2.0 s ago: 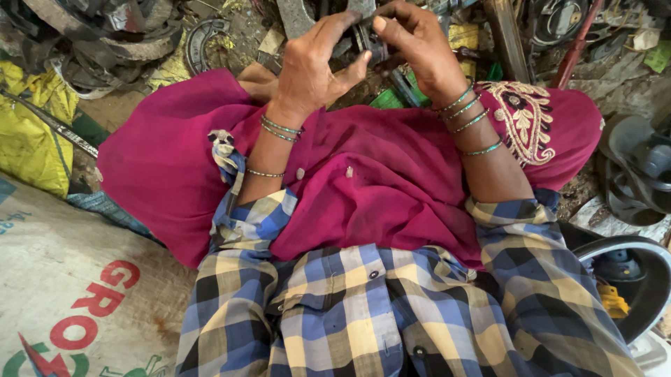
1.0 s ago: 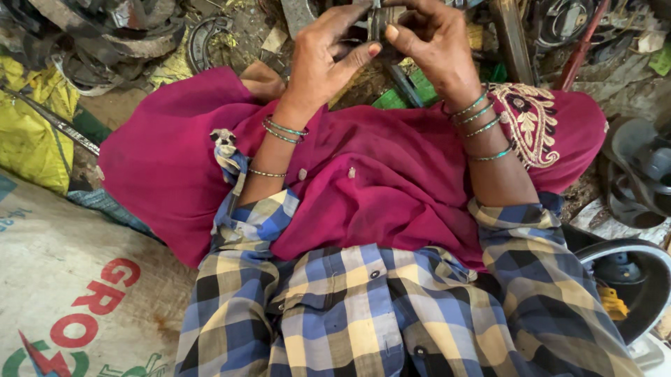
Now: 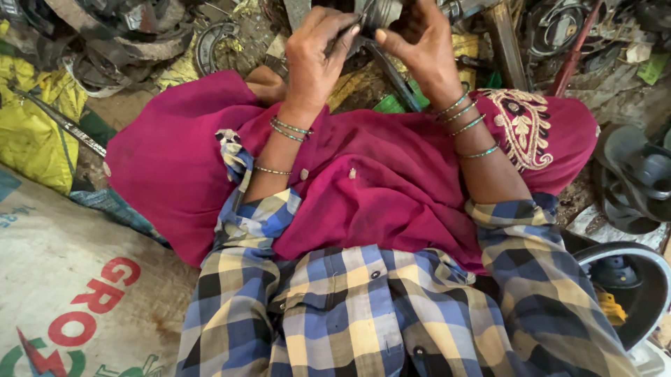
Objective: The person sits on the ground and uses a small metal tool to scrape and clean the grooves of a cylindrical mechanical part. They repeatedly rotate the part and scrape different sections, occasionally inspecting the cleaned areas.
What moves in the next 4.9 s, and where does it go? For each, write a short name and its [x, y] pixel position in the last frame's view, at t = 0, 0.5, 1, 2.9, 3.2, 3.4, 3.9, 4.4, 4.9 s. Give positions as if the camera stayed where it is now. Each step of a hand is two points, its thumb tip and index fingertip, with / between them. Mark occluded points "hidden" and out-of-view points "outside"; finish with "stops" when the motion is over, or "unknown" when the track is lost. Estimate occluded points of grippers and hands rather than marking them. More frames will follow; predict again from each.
grooved metal piston: [382, 13] [381, 21] [352, 38] outside outside [391, 9] [387, 38] [386, 42] [385, 27]
left hand: [355, 29]/[354, 18] [348, 32]/[348, 24] [334, 24]/[334, 16] unknown
right hand: [376, 35]/outside [365, 48]/outside [376, 65]/[357, 50] [398, 1]/outside outside [414, 0]/outside [407, 7]/[384, 26] [400, 16]/[384, 32] [400, 32]/[385, 3]

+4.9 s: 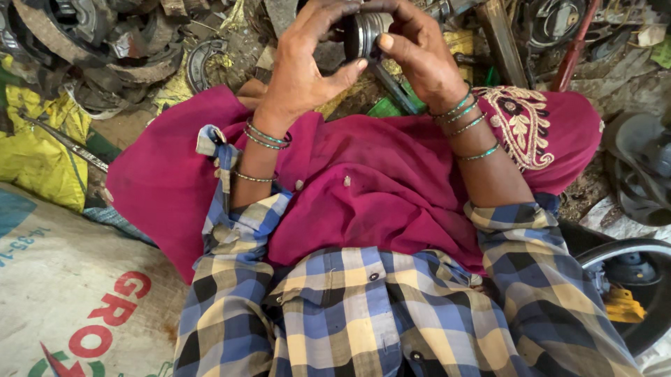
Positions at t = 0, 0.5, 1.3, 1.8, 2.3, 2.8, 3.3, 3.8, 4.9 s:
grooved metal piston: [368, 36] [368, 34] [365, 38] [364, 39] [363, 35] [361, 33] [356, 36] [363, 28] [350, 19]
left hand: [364, 63]/[355, 6] [366, 63]/[351, 7] [363, 69]/[355, 5] [365, 68]/[349, 7] [363, 63]/[347, 6] [361, 58]/[347, 4] [346, 31]/[340, 14] [340, 32]/[338, 2] [343, 43]/outside
right hand: [384, 41]/[368, 10] [376, 64]/[375, 8] [377, 71]/[380, 4] [375, 76]/[382, 17] [372, 74]/[378, 11] [367, 73]/[377, 14] [355, 77]/[365, 19] [363, 68]/[376, 6] [402, 6]/[397, 6]

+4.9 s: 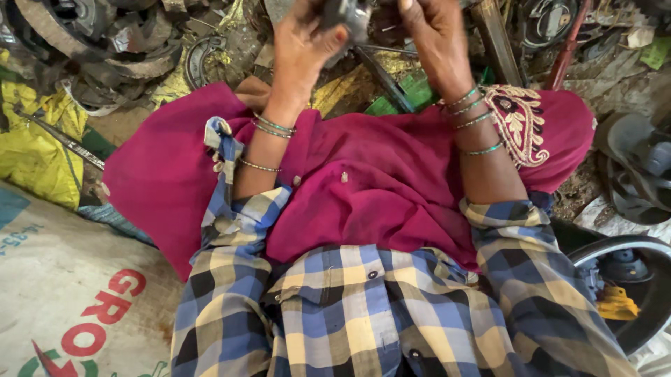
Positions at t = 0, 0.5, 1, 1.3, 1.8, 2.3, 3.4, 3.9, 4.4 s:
grooved metal piston: [348, 17] [332, 10] [331, 10] [329, 11] [333, 17] [340, 18] [335, 13] [331, 14] [337, 17]
screwdriver with dark handle: [409, 52] [453, 60] [471, 73] [476, 79] [474, 84] [480, 82] [475, 87] [478, 85] [480, 83]
left hand: [341, 39]/outside [318, 36]/outside [312, 18]/outside [313, 21]/outside [317, 26]/outside [318, 27]/outside [325, 30]/outside [326, 33]/[327, 1] [332, 36]/outside
right hand: [399, 5]/[394, 6] [385, 52]/[387, 46] [393, 13]/outside [391, 26]/[383, 5] [380, 36]/[376, 17] [398, 20]/outside [381, 38]/[375, 20] [384, 33]/[381, 12] [392, 27]/[388, 2]

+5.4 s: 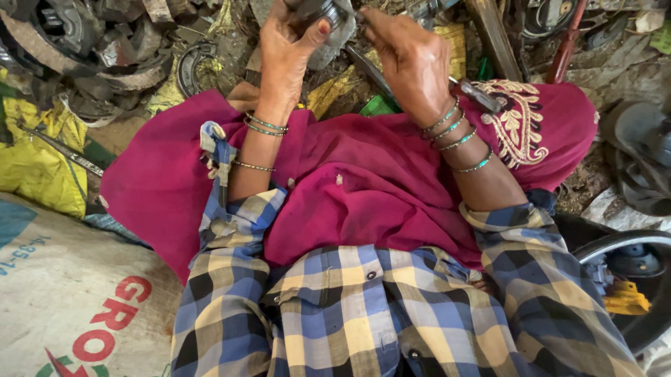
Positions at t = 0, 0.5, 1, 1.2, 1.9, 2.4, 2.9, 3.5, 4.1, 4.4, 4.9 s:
left hand: [327, 32]/outside [321, 34]/outside [324, 37]/outside [324, 37]/outside [327, 41]/outside [330, 40]/outside [331, 42]/outside [300, 14]/outside [320, 21]/outside [328, 21]/outside [320, 17]/outside
right hand: [374, 29]/[369, 7] [374, 31]/[369, 10] [366, 43]/[359, 21] [370, 36]/[364, 15] [378, 27]/[372, 6] [365, 45]/[358, 23] [386, 16]/[380, 2] [378, 27]/[369, 4] [384, 19]/[378, 0] [373, 31]/[369, 13] [382, 18]/[380, 2]

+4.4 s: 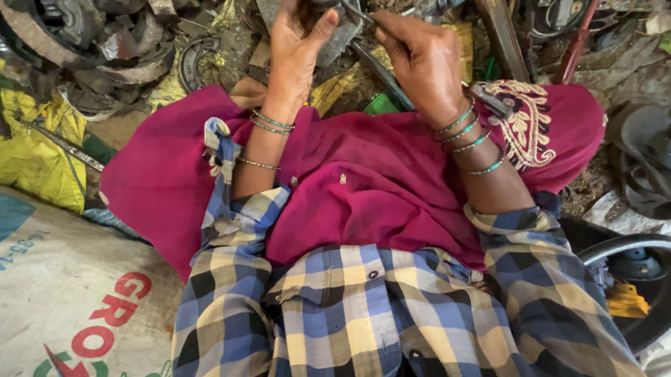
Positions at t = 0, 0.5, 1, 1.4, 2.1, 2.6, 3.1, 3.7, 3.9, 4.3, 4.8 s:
grooved metal piston: [325, 6] [336, 9] [331, 10] [326, 8] [331, 13] [330, 12] [327, 15] [328, 12] [326, 12] [327, 12] [336, 14]
left hand: [334, 17]/outside [327, 13]/outside [332, 19]/outside [333, 19]/outside [339, 35]/outside [343, 34]/[334, 3] [338, 32]/outside [342, 30]/outside [342, 33]/outside [343, 33]/outside [347, 31]/[335, 4]
right hand: [381, 28]/[377, 9] [390, 15]/outside [389, 23]/[382, 1] [379, 31]/[377, 12] [390, 19]/outside [379, 40]/[372, 22] [382, 31]/[377, 10] [383, 34]/[376, 14] [376, 36]/[372, 15] [376, 37]/[374, 18] [384, 37]/[378, 21]

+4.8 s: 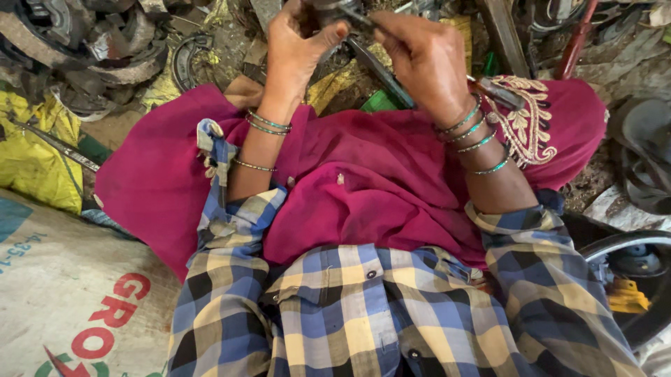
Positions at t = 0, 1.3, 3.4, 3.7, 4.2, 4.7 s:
grooved metal piston: [331, 9] [322, 12] [312, 10] [310, 12] [315, 16] [339, 22]
screwdriver with dark handle: [482, 84] [479, 86] [498, 67] [484, 80] [482, 79] [498, 70]
left hand: [343, 27]/outside [313, 10]/outside [314, 0]/outside outside [315, 8]/[310, 2] [339, 17]/[329, 9]
right hand: [380, 33]/[374, 16] [375, 31]/[372, 12] [407, 4]/[411, 3] [381, 31]/[375, 16] [376, 34]/[366, 12] [407, 0]/[414, 9]

